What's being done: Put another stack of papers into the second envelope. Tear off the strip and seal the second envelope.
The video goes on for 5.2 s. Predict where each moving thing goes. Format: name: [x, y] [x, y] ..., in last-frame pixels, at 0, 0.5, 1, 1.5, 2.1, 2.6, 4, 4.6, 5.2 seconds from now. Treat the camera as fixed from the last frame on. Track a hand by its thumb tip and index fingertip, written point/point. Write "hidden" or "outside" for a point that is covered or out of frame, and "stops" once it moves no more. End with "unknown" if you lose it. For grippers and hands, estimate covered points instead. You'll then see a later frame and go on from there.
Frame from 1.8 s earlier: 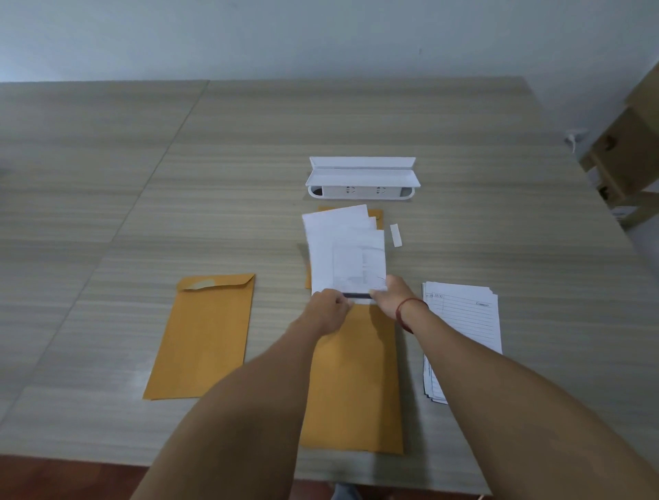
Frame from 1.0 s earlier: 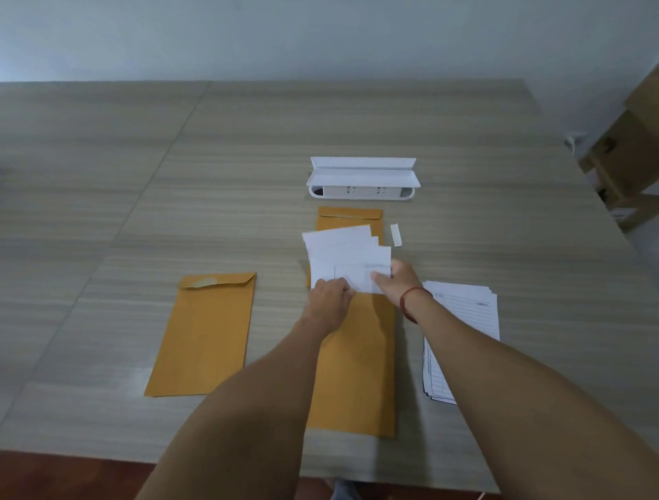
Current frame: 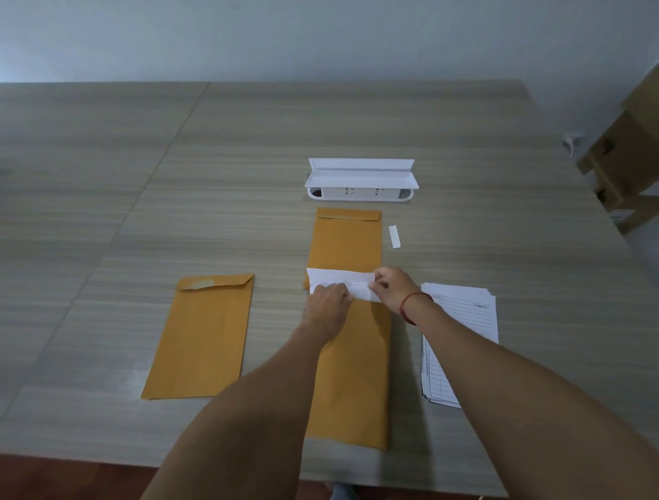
yellow paper envelope: [350, 371] [350, 369] [349, 369] [350, 371] [365, 373] [356, 376] [358, 379] stops
white adhesive backing strip: hidden hidden hidden [356, 291] [359, 296] [358, 300] [351, 303] [353, 310] [392, 261]
left hand: [347, 291]/[341, 300] [347, 291]/[341, 298] [349, 290]/[344, 298] [349, 294]/[346, 295] [354, 300]/[347, 309] [344, 299]/[337, 309] [342, 313]/[328, 286] stops
right hand: [371, 282]/[375, 288] [375, 278]/[373, 280] [368, 289]/[361, 291] [378, 294]/[362, 298] [388, 295]/[364, 303] [369, 315]/[368, 309] [366, 300]/[368, 301] [371, 306]/[372, 312] [402, 281]/[400, 281]

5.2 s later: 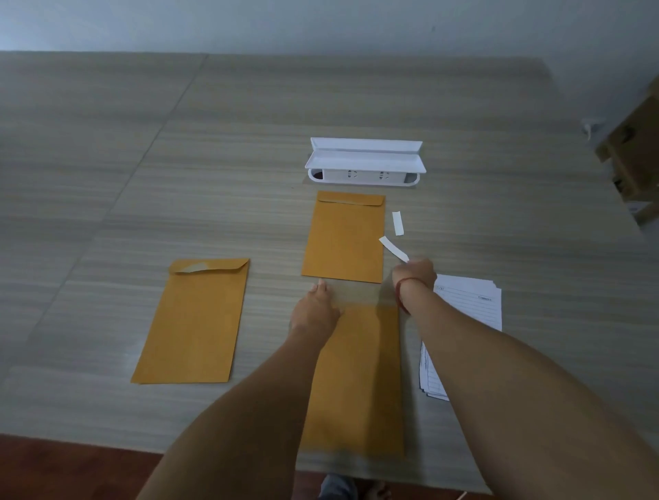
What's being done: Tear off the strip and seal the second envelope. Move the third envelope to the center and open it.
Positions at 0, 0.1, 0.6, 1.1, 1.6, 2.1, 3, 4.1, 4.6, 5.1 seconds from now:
yellow paper envelope: [354, 373] [355, 373] [351, 383] [349, 386] [350, 389] [350, 388] [348, 233] [342, 234] stops
yellow paper envelope: [196, 320] [196, 320] [196, 320] [196, 320] [196, 320] [196, 320] [196, 320] [194, 322] [193, 330] [329, 382]
left hand: [341, 304]/[327, 278] [340, 304]/[326, 281] [344, 320]/[340, 299] [336, 339]/[334, 310] [328, 351]/[308, 322] [339, 374]/[291, 348] [333, 228]/[314, 217] [170, 309]/[155, 316] [184, 299]/[171, 306] [312, 343]/[297, 335]
right hand: [403, 270]/[402, 271] [380, 277]/[380, 281] [380, 306]/[370, 308] [371, 353]/[356, 318] [392, 350]/[396, 336] [372, 363]/[388, 356] [380, 233]/[376, 231] [217, 302]/[236, 290] [236, 303]/[253, 294] [378, 343]/[379, 333]

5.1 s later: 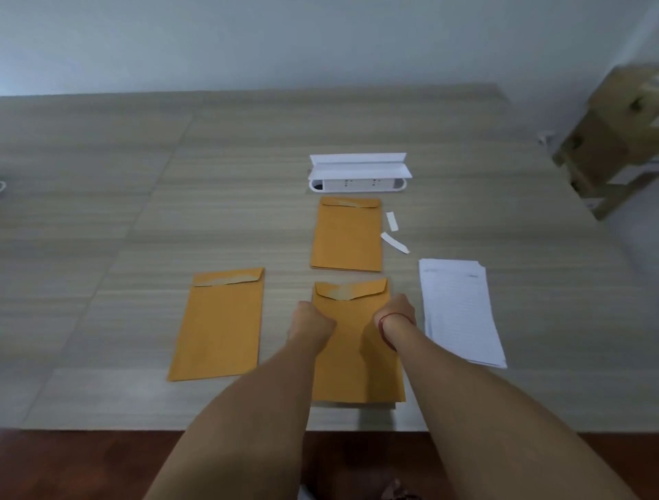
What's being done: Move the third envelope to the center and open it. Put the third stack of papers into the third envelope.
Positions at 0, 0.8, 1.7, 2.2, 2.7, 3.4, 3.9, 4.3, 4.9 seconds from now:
yellow paper envelope: [354, 340] [377, 347] [434, 332] [434, 332] [434, 332] [434, 332] [384, 333] [377, 333] [377, 327]
stack of white lined papers: [458, 309] [458, 309] [448, 310] [446, 309] [442, 299] [383, 284] [386, 240] [372, 245] [365, 253]
left hand: [331, 322]/[316, 317] [357, 317]/[334, 282] [442, 310]/[423, 304] [447, 322]/[421, 303] [444, 295]/[408, 294] [369, 267]/[363, 271] [366, 316]/[350, 290] [363, 320]/[349, 293] [351, 293]/[348, 299]
right hand: [387, 317]/[387, 310] [390, 319]/[389, 281] [481, 317]/[494, 314] [473, 316]/[479, 320] [487, 308]/[481, 303] [417, 289]/[411, 288] [406, 255]/[407, 257] [393, 255]/[389, 256] [387, 263]/[384, 262]

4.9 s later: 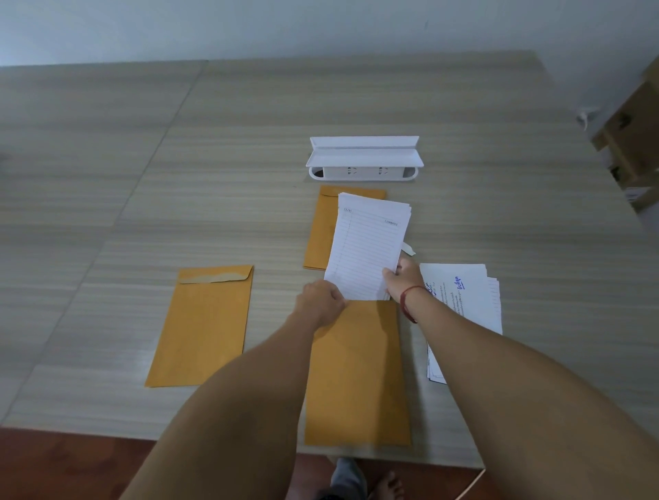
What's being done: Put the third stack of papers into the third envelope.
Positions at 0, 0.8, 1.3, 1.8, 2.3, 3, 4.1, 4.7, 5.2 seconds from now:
yellow paper envelope: [356, 369] [353, 360] [353, 367] [355, 373] [345, 379] [335, 381] [335, 379] [337, 375] [336, 373]
stack of white lined papers: [366, 252] [355, 258] [353, 267] [350, 272] [346, 278] hidden hidden hidden hidden
white adhesive backing strip: [348, 286] [348, 286] [348, 286] [348, 286] [348, 286] [348, 286] [341, 301] [342, 298] [343, 292]
left hand: [345, 300]/[341, 307] [344, 281]/[341, 285] [343, 286]/[339, 293] [339, 288]/[338, 296] [337, 290]/[333, 300] [334, 289]/[330, 295] [347, 321]/[309, 282] [349, 318]/[310, 281] [350, 312]/[313, 275]
right hand: [387, 268]/[384, 266] [375, 272]/[378, 271] [377, 268]/[378, 273] [378, 260]/[379, 254] [375, 268]/[367, 267] [379, 292]/[360, 298] [357, 302]/[362, 296] [356, 298]/[361, 294] [355, 292]/[362, 290]

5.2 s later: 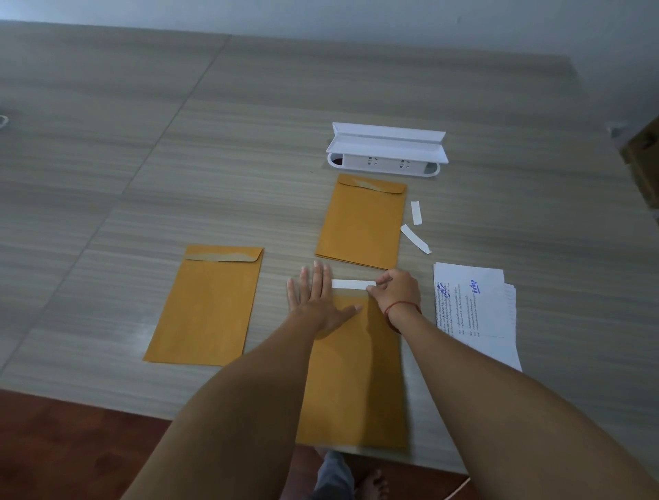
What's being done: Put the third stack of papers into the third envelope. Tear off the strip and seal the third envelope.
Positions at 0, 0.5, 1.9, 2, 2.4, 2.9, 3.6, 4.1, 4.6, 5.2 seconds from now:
white adhesive backing strip: [353, 285] [355, 283] [354, 283] [354, 282] [354, 283] [391, 246] [400, 242] stops
left hand: [361, 305]/[325, 264] [361, 304]/[327, 262] [361, 305]/[326, 263] [361, 305]/[326, 262] [361, 305]/[327, 262] [360, 304]/[326, 261] [361, 305]/[335, 274] [333, 334]/[349, 305] [312, 332]/[323, 298] [344, 357]/[287, 328]
right hand: [367, 285]/[374, 283] [367, 286]/[376, 282] [369, 285]/[375, 284] [369, 285]/[373, 283] [367, 288]/[374, 283] [403, 261]/[402, 264] [373, 290]/[369, 280] [372, 336]/[350, 306] [354, 347]/[343, 305] [369, 350]/[395, 330]

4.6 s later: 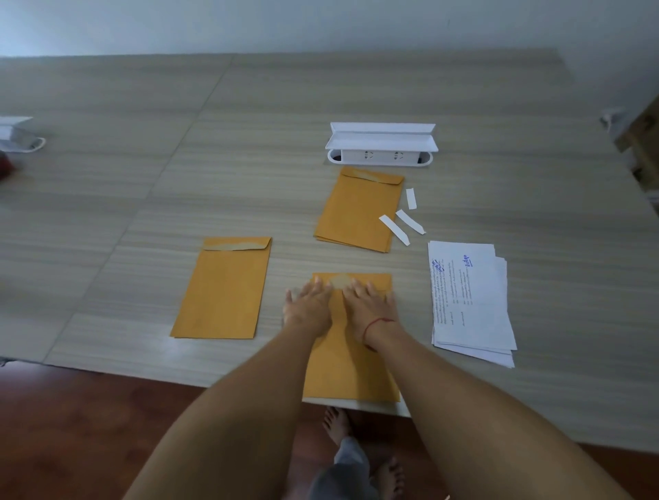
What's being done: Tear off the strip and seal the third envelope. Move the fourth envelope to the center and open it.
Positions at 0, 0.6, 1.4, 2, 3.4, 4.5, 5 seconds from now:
yellow paper envelope: [351, 336] [353, 340] [352, 242] [362, 216] stops
yellow paper envelope: [223, 287] [223, 287] [223, 287] [223, 287] [248, 297] [364, 331] [362, 332]
left hand: [317, 306]/[327, 278] [347, 327]/[295, 305] [342, 215]/[319, 220] [357, 197]/[332, 191] [214, 273]/[183, 275] [349, 307]/[331, 293] [356, 299]/[338, 276]
right hand: [356, 318]/[345, 283] [369, 320]/[393, 303] [374, 223]/[383, 224] [383, 205]/[389, 204] [247, 271]/[270, 268] [397, 309]/[397, 292] [397, 306]/[389, 280]

